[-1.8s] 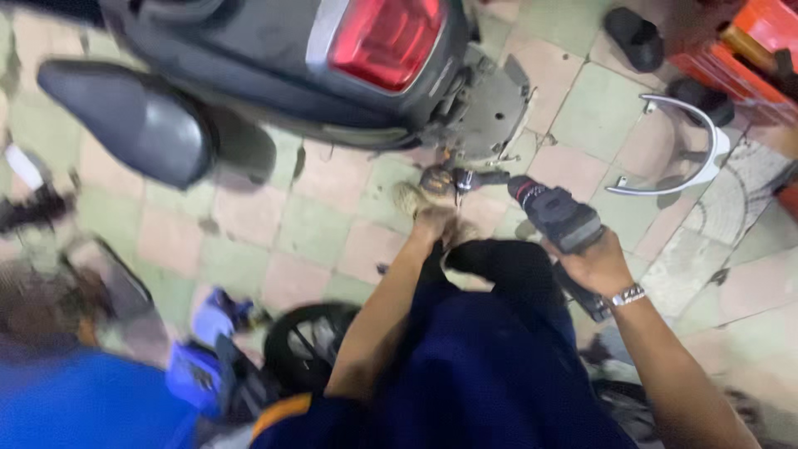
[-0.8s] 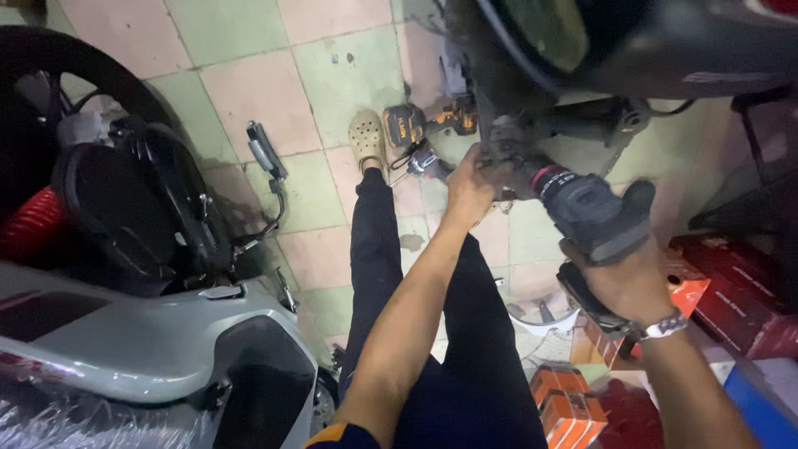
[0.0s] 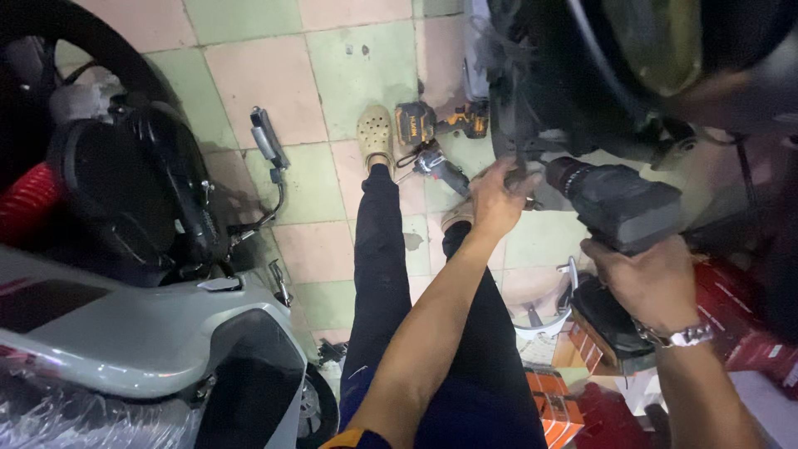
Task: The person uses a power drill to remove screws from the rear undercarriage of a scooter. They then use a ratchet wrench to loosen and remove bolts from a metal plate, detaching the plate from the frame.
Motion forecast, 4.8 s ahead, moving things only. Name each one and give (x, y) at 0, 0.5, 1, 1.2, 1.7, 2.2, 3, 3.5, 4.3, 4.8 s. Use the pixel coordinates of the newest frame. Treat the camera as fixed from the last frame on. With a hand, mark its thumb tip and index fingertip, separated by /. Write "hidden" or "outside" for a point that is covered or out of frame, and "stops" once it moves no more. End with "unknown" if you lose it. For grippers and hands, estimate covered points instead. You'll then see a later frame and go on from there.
black cordless drill with twist bit: (621, 206) (630, 199) (634, 197) (633, 194) (632, 193) (632, 194) (629, 193) (622, 192) (631, 208) (600, 343)
left hand: (540, 176)/(516, 155) (551, 181)/(534, 163) (550, 179)/(528, 158) (548, 179)/(527, 155) (548, 178)/(527, 154) (548, 182)/(531, 162) (543, 183)/(526, 161) (545, 185)/(525, 160) (547, 186)/(532, 160) (533, 189)/(535, 165)
right hand: (586, 250)/(608, 245) (592, 236)/(604, 237) (603, 235)/(616, 248) (600, 234)/(611, 237) (598, 231)/(608, 227) (602, 232)/(614, 218) (594, 228)/(608, 220) (588, 230)/(608, 247) (591, 242)/(602, 239) (553, 368)/(562, 364)

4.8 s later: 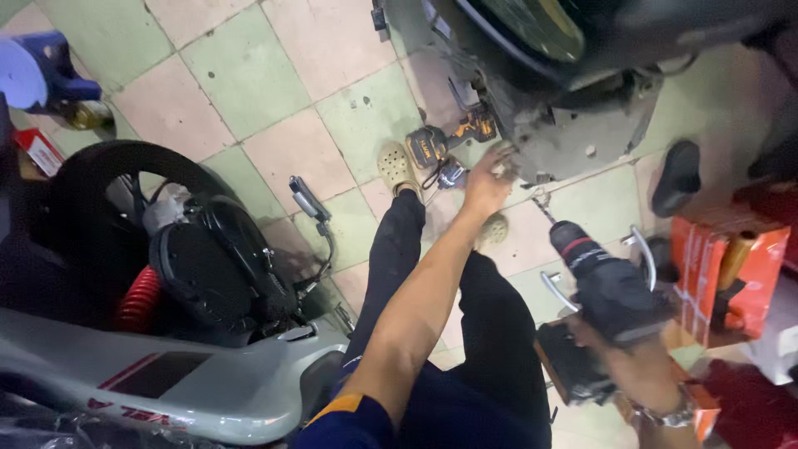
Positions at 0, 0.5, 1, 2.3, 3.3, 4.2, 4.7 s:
black cordless drill with twist bit: (611, 291) (528, 293) (497, 268) (546, 342) stops
orange and black impact driver: (449, 137) (449, 137) (449, 137) (449, 137) (454, 203) (536, 251) (536, 251)
left hand: (514, 170)/(509, 149) (482, 266)/(475, 265) (465, 271)/(462, 272) (418, 295)/(419, 293) (432, 206)/(435, 181) (449, 202)/(457, 191) (480, 198)/(481, 191)
right hand: (572, 326)/(582, 321) (526, 298)/(520, 277) (483, 273)/(487, 264) (495, 325)/(497, 309) (425, 229)/(416, 240) (418, 241)/(409, 242) (464, 249)/(473, 249)

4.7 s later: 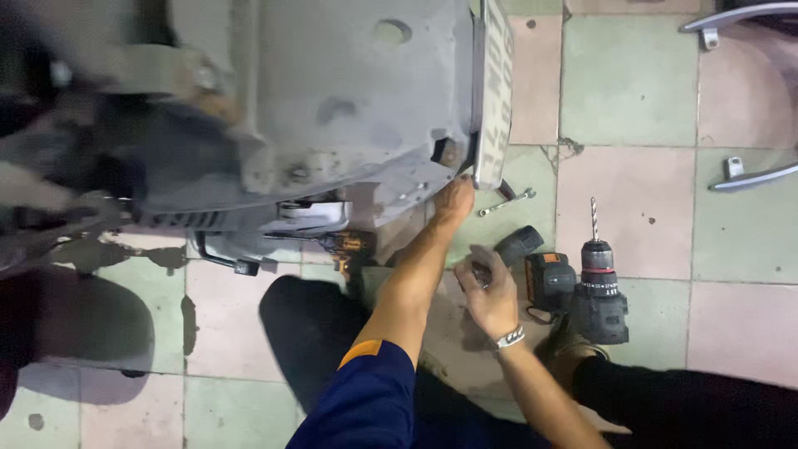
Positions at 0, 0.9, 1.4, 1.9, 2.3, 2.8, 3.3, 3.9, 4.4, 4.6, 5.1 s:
left hand: (468, 176)/(462, 170) (415, 223)/(416, 212) (282, 243)/(263, 217) (251, 242)/(236, 210) (305, 199)/(293, 158) (328, 178)/(325, 145) (325, 167)/(341, 141) (330, 154)/(346, 141) (335, 164)/(364, 141) (326, 155)/(356, 135) (350, 149)/(365, 129)
right hand: (459, 270)/(472, 252) (456, 224)/(451, 209) (412, 213)/(401, 228) (404, 215)/(383, 236) (404, 209)/(382, 238) (425, 208)/(406, 241) (432, 207)/(415, 235) (424, 214)/(405, 248) (434, 204)/(413, 242) (431, 202)/(420, 240) (434, 203)/(417, 231)

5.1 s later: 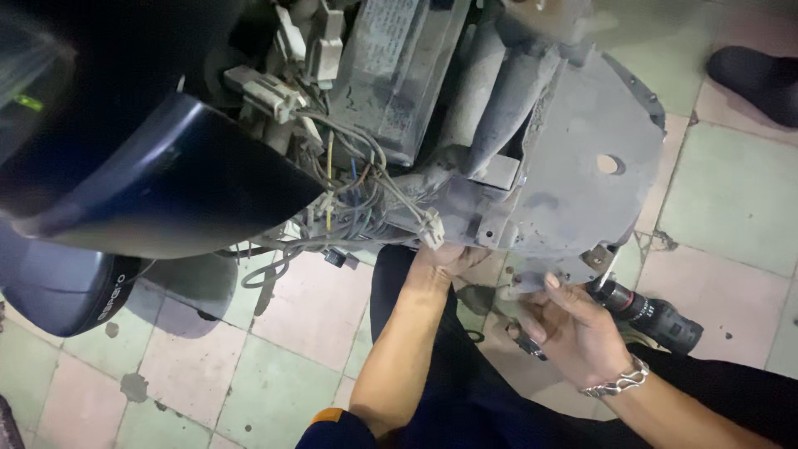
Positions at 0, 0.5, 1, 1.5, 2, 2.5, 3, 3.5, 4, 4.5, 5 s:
left hand: (473, 207)/(488, 196) (462, 221)/(478, 212) (451, 212)/(459, 203) (437, 209)/(475, 199) (468, 213)/(485, 196) (467, 219)/(468, 201) (442, 200)/(468, 195) (452, 209)/(481, 210) (471, 218)/(480, 205) (470, 201)/(478, 200) (476, 229)/(480, 197)
right hand: (556, 278)/(530, 293) (541, 289)/(508, 301) (545, 285)/(524, 296) (542, 285)/(515, 294) (541, 289)/(511, 301) (537, 287)/(502, 298) (547, 290)/(517, 299) (543, 279)/(518, 267) (579, 259)/(565, 220) (560, 261)/(551, 232) (569, 264)/(561, 227)

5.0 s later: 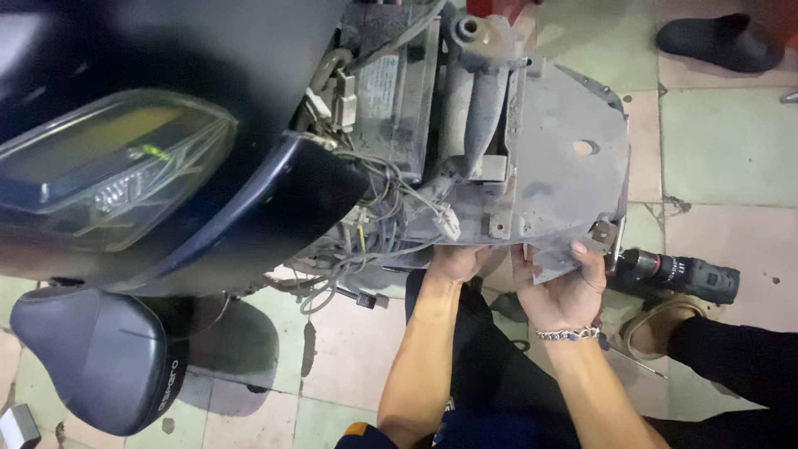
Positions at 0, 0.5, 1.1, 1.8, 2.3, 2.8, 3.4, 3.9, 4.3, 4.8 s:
left hand: (486, 231)/(485, 203) (488, 225)/(491, 203) (478, 215)/(485, 199) (478, 213)/(488, 197) (486, 220)/(493, 198) (490, 221)/(498, 199) (488, 202)/(496, 189) (490, 200)/(501, 194) (473, 211)/(485, 205) (471, 205)/(482, 198)
right hand: (576, 244)/(563, 213) (568, 243)/(557, 215) (564, 238)/(549, 210) (561, 238)/(548, 210) (564, 242)/(554, 211) (567, 238)/(556, 209) (576, 234)/(563, 205) (576, 232)/(555, 207) (575, 287)/(565, 287) (560, 329)/(564, 327)

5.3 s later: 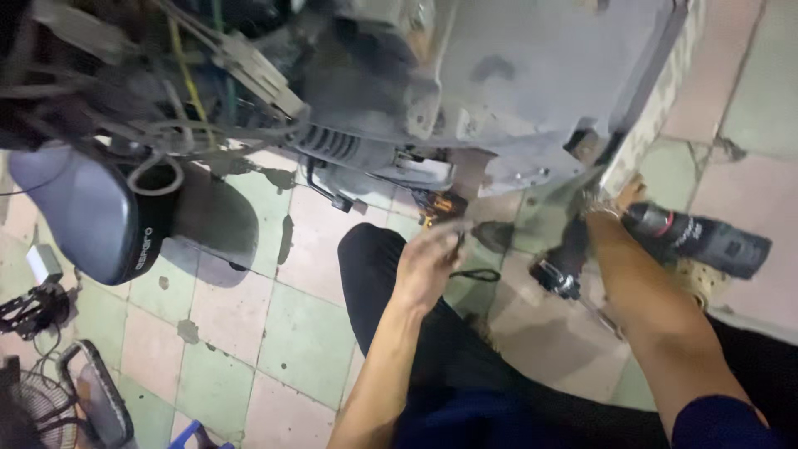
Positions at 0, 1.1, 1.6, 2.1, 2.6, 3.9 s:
ratchet wrench with red and black handle: hidden (440, 257) (428, 268) (445, 234) (444, 227) (423, 193)
left hand: (452, 238)/(463, 226) (396, 249)/(398, 232) (393, 245)/(394, 228) (414, 161)/(413, 136) (411, 158)/(405, 130) (435, 177)/(427, 135)
right hand: (585, 174)/(609, 165) (436, 261)/(441, 247) (423, 266)/(434, 272) (451, 204)/(427, 227) (450, 189)/(422, 224) (484, 139)/(458, 122)

